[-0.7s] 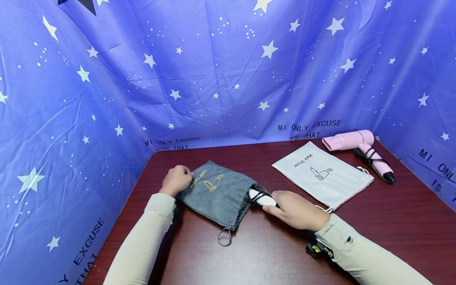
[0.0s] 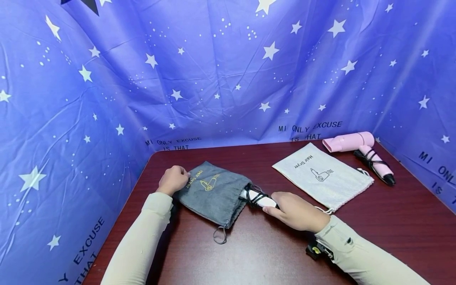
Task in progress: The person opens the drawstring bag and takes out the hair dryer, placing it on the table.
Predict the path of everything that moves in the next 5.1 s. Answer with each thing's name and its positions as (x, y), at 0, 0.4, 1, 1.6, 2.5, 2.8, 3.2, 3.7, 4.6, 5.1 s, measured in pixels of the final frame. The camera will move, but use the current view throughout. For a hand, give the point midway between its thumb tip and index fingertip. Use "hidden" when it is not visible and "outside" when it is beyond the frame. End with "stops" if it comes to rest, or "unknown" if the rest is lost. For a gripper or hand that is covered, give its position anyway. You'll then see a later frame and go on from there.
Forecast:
gray drawstring bag: (213, 194) (212, 194) (210, 192) (207, 192) (207, 191) (205, 190) (205, 190) (205, 191) (203, 190) (208, 190)
white hair dryer with black cord: (244, 194) (242, 194) (241, 193) (239, 193) (239, 196) (238, 196) (238, 198) (238, 199) (237, 202) (236, 203)
right hand: (275, 210) (274, 211) (275, 211) (276, 211) (280, 212) (280, 214) (280, 214) stops

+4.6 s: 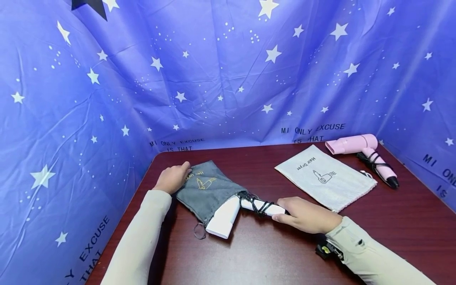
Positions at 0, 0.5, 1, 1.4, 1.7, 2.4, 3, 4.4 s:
white hair dryer with black cord: (239, 203) (238, 204) (238, 205) (237, 207) (237, 206) (239, 205) (241, 203) (255, 185)
left hand: (194, 172) (203, 174) (202, 173) (198, 171) (193, 173) (185, 173) (179, 174) (179, 181)
right hand: (284, 217) (283, 218) (282, 219) (282, 221) (281, 220) (283, 220) (285, 217) (294, 205)

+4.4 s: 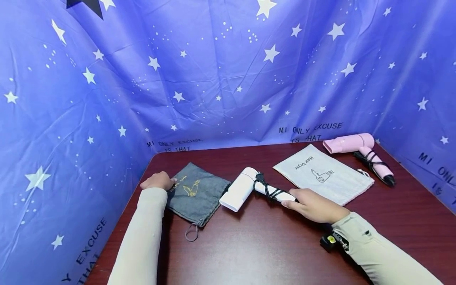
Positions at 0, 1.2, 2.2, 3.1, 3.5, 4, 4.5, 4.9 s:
white hair dryer with black cord: (254, 184) (259, 169) (261, 160) (261, 154) stops
right hand: (293, 204) (291, 195) (285, 187) (283, 180) (284, 177) (283, 177) (284, 172) (266, 176)

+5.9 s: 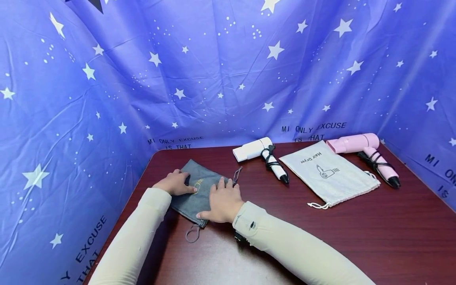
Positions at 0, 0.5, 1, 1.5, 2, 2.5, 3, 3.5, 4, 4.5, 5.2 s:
gray drawstring bag: (198, 192) (202, 192) (209, 193) (220, 194) (228, 195) (232, 194) (237, 193) (241, 193) stops
left hand: (198, 182) (201, 184) (209, 181) (221, 181) (229, 180) (233, 179) (238, 179) (241, 178) (243, 177) (245, 176) (235, 184)
right hand: (211, 199) (217, 205) (223, 206) (236, 207) (244, 207) (249, 207) (254, 207) (258, 206) stops

